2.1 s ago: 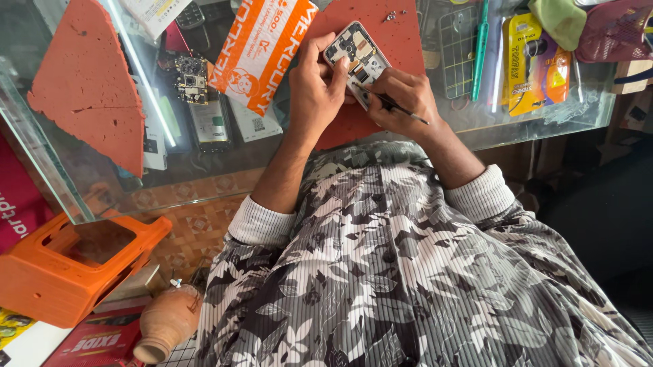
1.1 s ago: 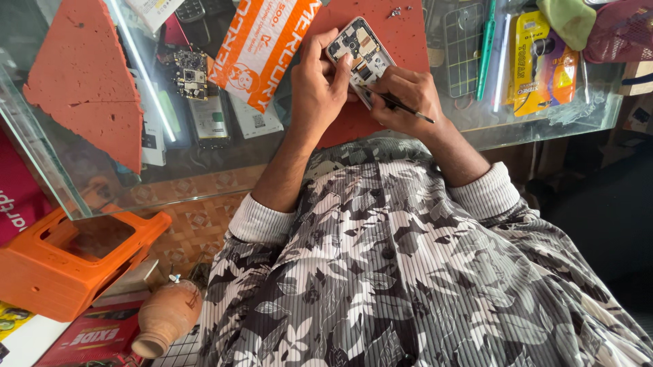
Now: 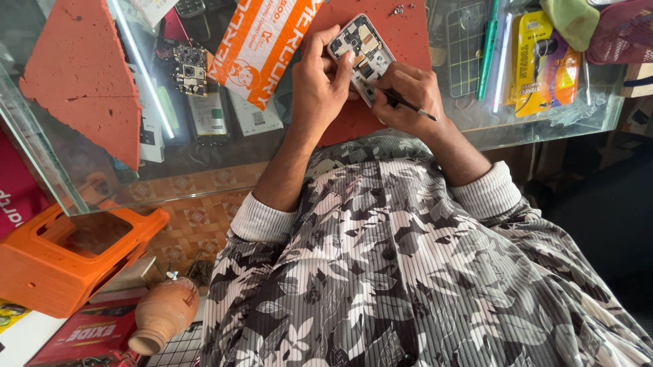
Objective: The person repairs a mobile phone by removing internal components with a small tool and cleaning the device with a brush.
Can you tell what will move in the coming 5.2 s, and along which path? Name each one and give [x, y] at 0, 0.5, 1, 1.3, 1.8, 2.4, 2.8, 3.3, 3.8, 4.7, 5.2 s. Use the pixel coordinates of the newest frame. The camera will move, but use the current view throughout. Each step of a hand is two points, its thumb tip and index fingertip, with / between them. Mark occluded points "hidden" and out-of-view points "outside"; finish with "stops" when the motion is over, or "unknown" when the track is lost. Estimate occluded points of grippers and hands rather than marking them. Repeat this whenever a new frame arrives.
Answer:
opened smartphone with pale frame: [367, 61] [368, 61] [367, 60] [368, 60] [368, 56] [367, 57] [367, 56] [367, 57] [367, 56] [363, 38] [351, 39]
thin black tweezers: [401, 102] [401, 103] [404, 102] [406, 105] [393, 104] [403, 106] [404, 107] [404, 109] [400, 104] [468, 59] [462, 60]
left hand: [350, 54]/[339, 28] [352, 54]/[340, 27] [351, 53]/[340, 26] [352, 51]/[341, 26] [351, 47]/[340, 22] [350, 48]/[339, 23] [352, 47]/[340, 22] [351, 48]/[340, 23] [351, 46]/[339, 23] [344, 49]/[326, 22] [333, 59]/[321, 51]
right hand: [380, 94]/[382, 89] [381, 92]/[386, 89] [381, 91]/[388, 89] [384, 96]/[389, 93] [376, 88]/[379, 85] [378, 89]/[383, 88] [380, 91]/[386, 89] [380, 95]/[387, 94] [375, 87]/[379, 82] [466, 33]/[453, 22] [457, 34]/[442, 27]

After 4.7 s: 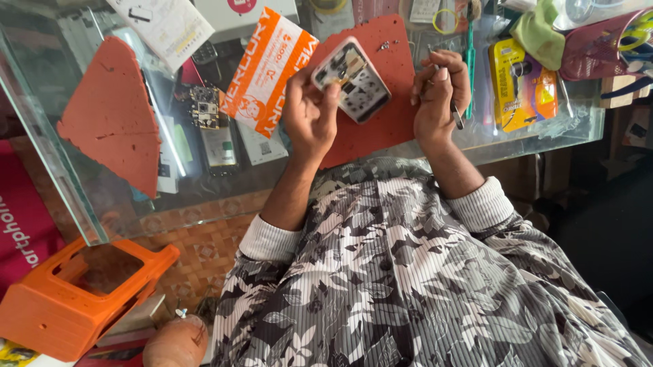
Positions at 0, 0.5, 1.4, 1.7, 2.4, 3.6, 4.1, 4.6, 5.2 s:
opened smartphone with pale frame: [352, 80] [341, 81] [330, 101] [335, 99] [336, 96] [330, 113] [324, 105] [326, 106] [334, 98]
thin black tweezers: [447, 92] [443, 93] [424, 94] [422, 95] [419, 96] [415, 98] [432, 71] [436, 60] [436, 60]
left hand: [336, 89]/[319, 68] [326, 98]/[315, 92] [313, 77]/[326, 59] [315, 80]/[324, 60] [328, 90]/[323, 68] [287, 84]/[356, 69] [280, 81]/[343, 64] [280, 82]/[340, 64] [286, 83]/[340, 67]
right hand: [442, 71]/[431, 62] [435, 72]/[422, 66] [403, 73]/[398, 71] [401, 74]/[395, 73] [399, 77]/[395, 79] [395, 78]/[389, 80] [415, 82]/[430, 47] [399, 108]/[422, 61] [364, 132]/[364, 123]

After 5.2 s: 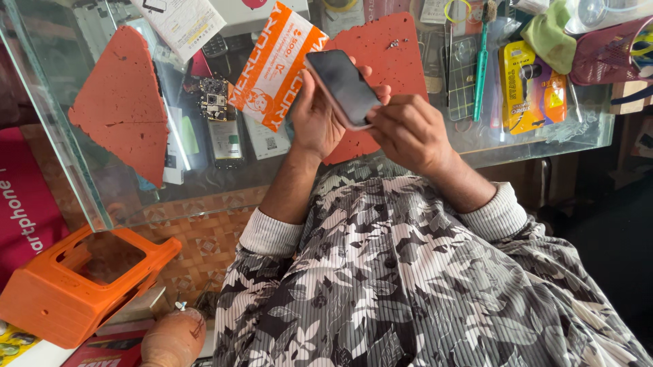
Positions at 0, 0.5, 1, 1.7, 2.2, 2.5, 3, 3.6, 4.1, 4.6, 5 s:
opened smartphone with pale frame: [344, 89] [368, 59] [361, 59] [363, 85] [361, 93] [362, 94] [364, 94] [352, 102] [359, 97] stops
green toothbrush: [482, 61] [482, 61] [482, 61] [482, 61] [490, 25] [394, 71] [396, 62] [380, 66] [397, 83] [420, 85] [419, 140]
left hand: [297, 72]/[351, 58] [356, 91]/[329, 45] [358, 89]/[323, 40] [357, 84]/[342, 52] [356, 79]/[354, 73] [360, 78]/[349, 64] [361, 78]/[355, 63] [352, 84]/[342, 79] [356, 82]/[345, 79] [356, 77]/[344, 77] [357, 77]/[343, 77]
right hand: [373, 123]/[374, 114] [397, 95]/[405, 68] [409, 89]/[396, 84] [413, 83]/[416, 92] [484, 58]/[489, 41] [402, 91]/[388, 60] [392, 91]/[379, 61] [380, 96]/[370, 56] [397, 110]/[390, 74] [415, 107]/[405, 70] [423, 147]/[407, 127]

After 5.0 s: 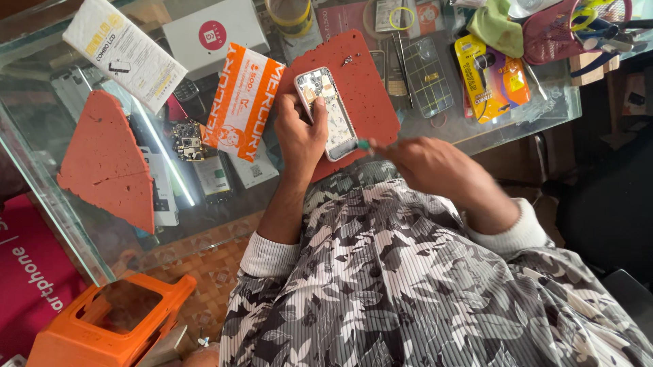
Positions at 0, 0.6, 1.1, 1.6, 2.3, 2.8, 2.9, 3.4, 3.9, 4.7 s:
thin black tweezers: [404, 70] [403, 69] [400, 128] [388, 143] [380, 137] [384, 145] [381, 144] [380, 148] [393, 139] [379, 151]
green toothbrush: [390, 152] [448, 67] stops
left hand: [322, 100]/[309, 102] [318, 100]/[290, 77] [312, 100]/[280, 83] [315, 98]/[282, 75] stops
right hand: [398, 156]/[379, 139] [407, 86]/[415, 79] [399, 129]/[402, 124] [374, 135]/[374, 128] [366, 128]/[369, 125] [371, 134]/[374, 135] [370, 133]/[371, 132] [368, 136]/[374, 137] [378, 129]/[382, 128] [367, 133]/[372, 136]

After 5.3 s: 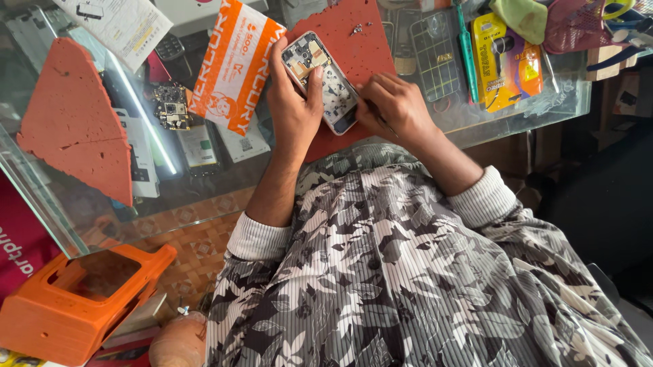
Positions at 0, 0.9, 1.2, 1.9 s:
opened smartphone with pale frame: [322, 83] [327, 93] [335, 110] [336, 112]
thin black tweezers: [375, 115] [358, 76] [378, 108] [384, 110]
left hand: [318, 67]/[284, 36] [323, 76]/[298, 41] [337, 91]/[319, 58] [337, 88]/[325, 63]
right hand: [359, 98]/[366, 97] [341, 66]/[341, 56] [360, 93]/[363, 88] [364, 93]/[370, 93]

